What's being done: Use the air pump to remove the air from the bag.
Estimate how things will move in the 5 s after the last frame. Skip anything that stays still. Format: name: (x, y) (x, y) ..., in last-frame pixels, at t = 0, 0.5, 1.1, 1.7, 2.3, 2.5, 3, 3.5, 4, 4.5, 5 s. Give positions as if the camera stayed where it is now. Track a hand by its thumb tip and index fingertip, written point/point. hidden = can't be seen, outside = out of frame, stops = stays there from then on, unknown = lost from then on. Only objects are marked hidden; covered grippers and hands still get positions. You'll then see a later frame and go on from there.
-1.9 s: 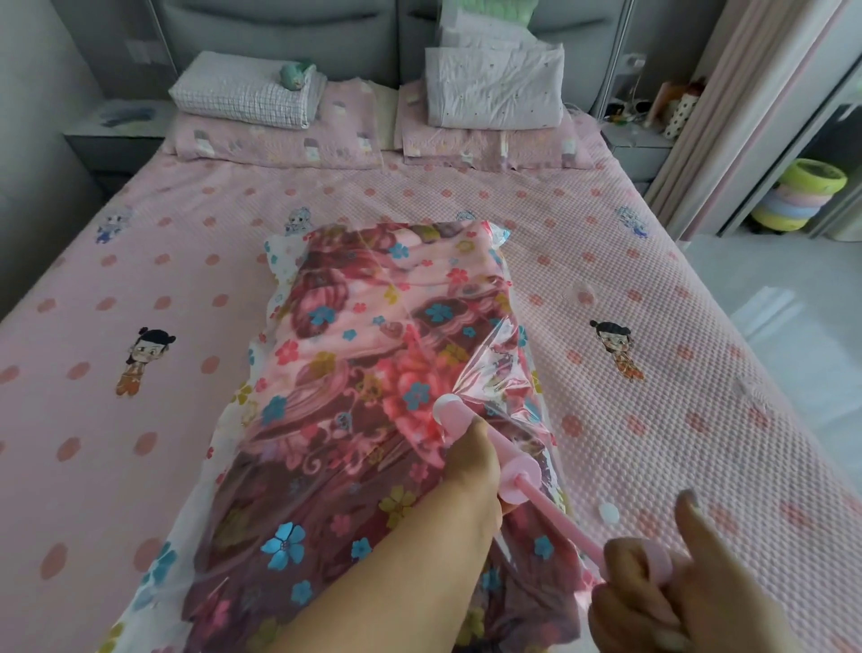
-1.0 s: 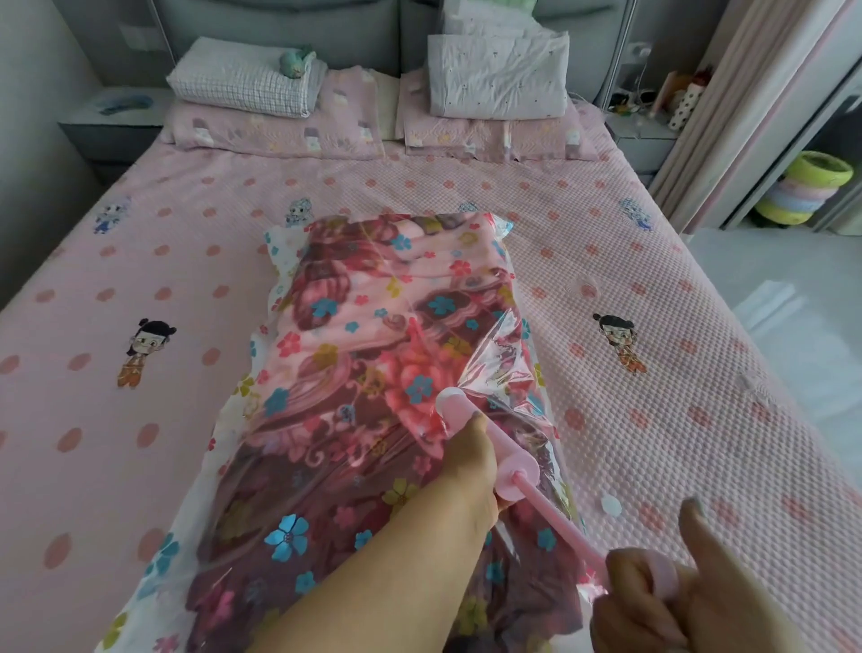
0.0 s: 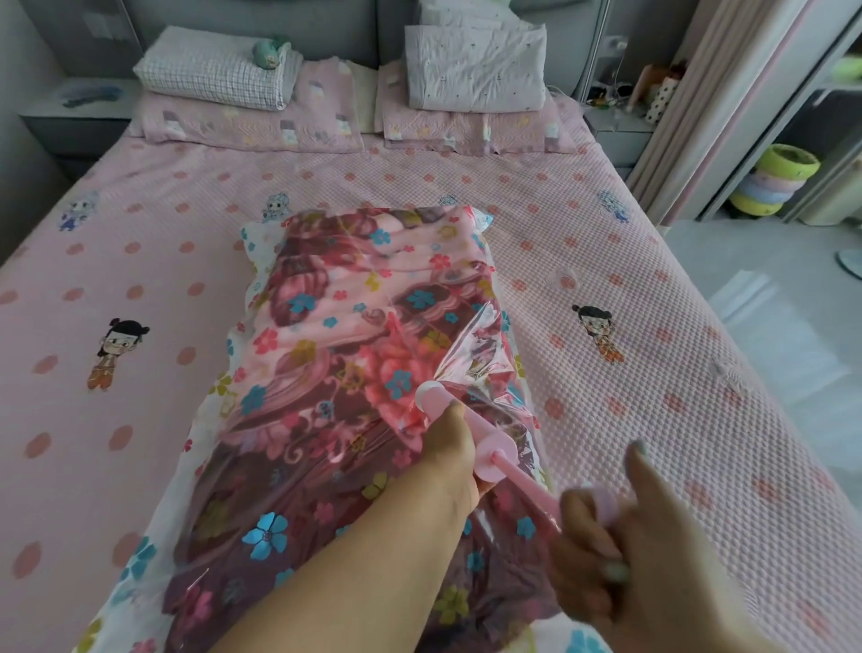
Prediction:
pink hand air pump: (494, 452) (492, 446) (485, 443) (494, 457) (491, 452) (482, 441) (490, 453) (487, 454) (497, 446) (505, 448) (514, 469)
left hand: (461, 408)/(475, 420) (457, 401)/(480, 417) (443, 393)/(487, 424) (465, 414)/(472, 418) (465, 406)/(473, 424) (458, 397)/(471, 420) (456, 402)/(475, 425) (460, 404)/(471, 423) (465, 399)/(474, 417) (468, 397)/(476, 417) (475, 418)/(484, 426)
right hand: (617, 429)/(589, 541) (588, 410)/(565, 510) (555, 401)/(548, 490) (623, 429)/(588, 537) (589, 428)/(569, 535) (548, 403)/(555, 499) (561, 426)/(574, 534) (582, 412)/(584, 539) (613, 407)/(614, 523) (647, 414)/(646, 535) (665, 460)/(682, 595)

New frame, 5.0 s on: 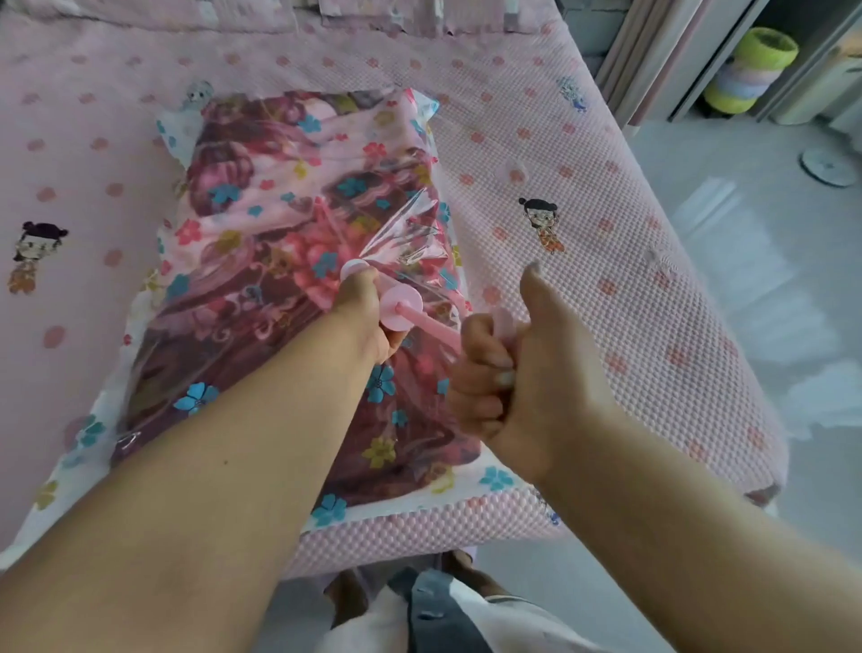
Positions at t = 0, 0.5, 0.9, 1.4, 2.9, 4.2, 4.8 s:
right hand: (509, 262)/(499, 360) (497, 265)/(481, 359) (518, 269)/(503, 387) (493, 267)/(477, 362) (450, 263)/(439, 338) (487, 269)/(472, 368) (429, 253)/(425, 323)

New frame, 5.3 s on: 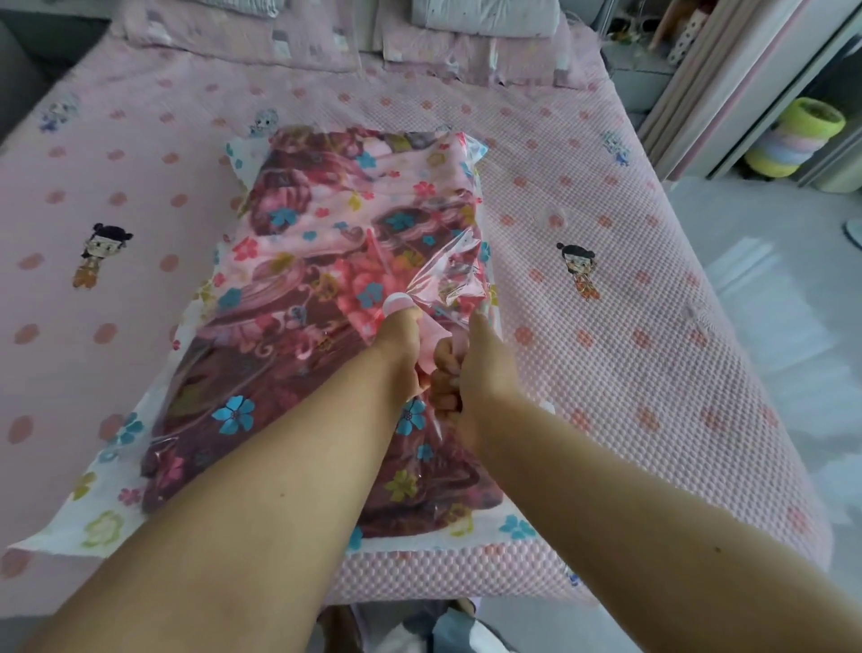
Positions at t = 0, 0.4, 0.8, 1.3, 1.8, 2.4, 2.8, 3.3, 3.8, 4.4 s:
left hand: (415, 313)/(437, 335) (417, 312)/(440, 333) (416, 310)/(443, 335) (415, 307)/(456, 333) (434, 302)/(442, 321) (429, 309)/(437, 326) (431, 311)/(440, 327) (429, 309)/(438, 325) (425, 296)/(434, 323) (423, 302)/(436, 319)
right hand: (476, 303)/(467, 381) (484, 300)/(470, 375) (496, 303)/(481, 378) (487, 293)/(474, 362) (498, 280)/(487, 352) (556, 299)/(543, 386) (547, 298)/(536, 386) (572, 306)/(557, 411) (556, 291)/(542, 385) (472, 270)/(465, 324)

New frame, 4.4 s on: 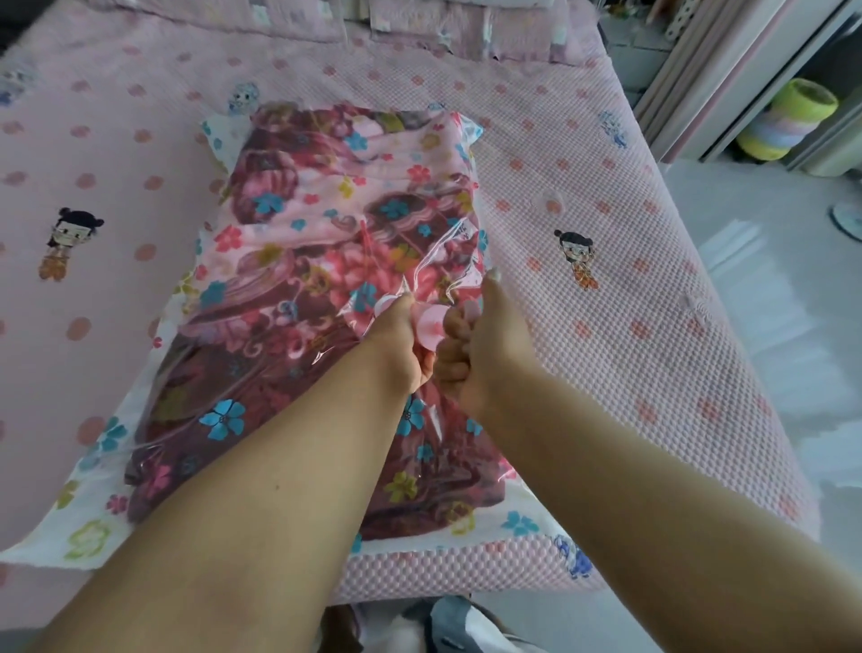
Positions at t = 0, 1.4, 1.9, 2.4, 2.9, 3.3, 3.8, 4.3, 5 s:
pink hand air pump: (430, 323) (431, 313) (443, 328) (447, 346) (449, 349) (447, 349) (447, 354) (452, 350) (439, 331)
left hand: (423, 300)/(437, 318) (427, 307)/(447, 320) (426, 304)/(454, 331) (435, 314)/(441, 331) (429, 316)/(437, 329) (427, 313)/(441, 333) (420, 307)/(436, 333) (424, 307)/(435, 326) (426, 306)/(457, 341)
right hand: (483, 272)/(478, 334) (485, 267)/(484, 328) (509, 293)/(518, 353) (527, 332)/(535, 400) (568, 382)/(590, 457) (546, 392)/(563, 456) (538, 404)/(561, 463) (571, 401)/(574, 455) (514, 314)/(493, 362)

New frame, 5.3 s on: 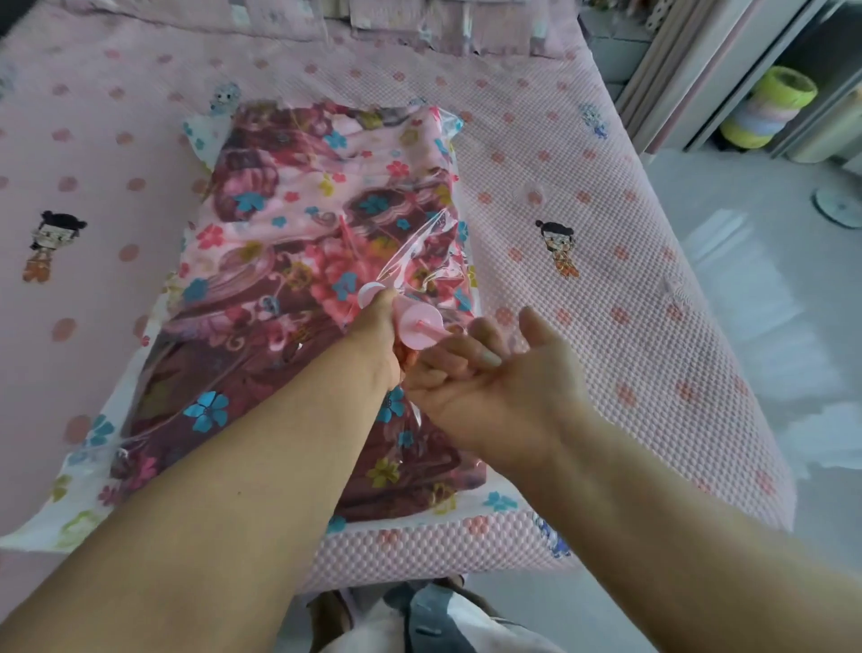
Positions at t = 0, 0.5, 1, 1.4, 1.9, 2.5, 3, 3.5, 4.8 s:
pink hand air pump: (418, 322) (423, 321) (417, 312) (419, 314) (417, 310) (432, 327) (432, 332) (432, 324) (417, 330)
right hand: (515, 313)/(490, 370) (530, 285)/(475, 346) (508, 277)/(463, 329) (513, 295)/(468, 336) (508, 286)/(467, 325) (576, 324)/(535, 385) (610, 329)/(543, 389) (571, 309)/(520, 373) (552, 321)/(499, 387)

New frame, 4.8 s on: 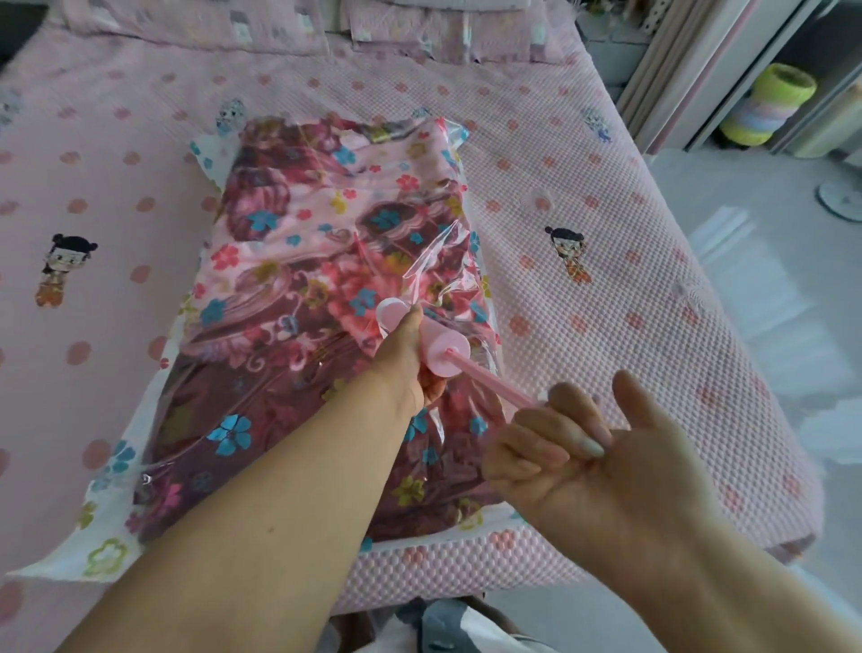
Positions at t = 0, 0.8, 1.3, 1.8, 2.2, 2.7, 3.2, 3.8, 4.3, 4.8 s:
pink hand air pump: (446, 350) (444, 346) (453, 356) (467, 364) (459, 377) (452, 398) (446, 393) (439, 361) (439, 361) (439, 376)
left hand: (424, 304)/(442, 338) (428, 309)/(442, 338) (430, 314)/(443, 334) (418, 317)/(448, 339) (427, 338)/(457, 362) (426, 347)/(445, 376) (424, 349)/(445, 373) (414, 340)/(474, 367) (419, 333)/(450, 368) (412, 347)/(443, 367)
right hand: (593, 342)/(546, 414) (557, 342)/(532, 407) (595, 368)/(579, 445) (603, 371)/(599, 456) (570, 394)/(561, 459) (593, 448)/(576, 536) (566, 419)/(546, 499) (519, 346)/(496, 401) (507, 344)/(493, 404) (538, 385)/(514, 461)

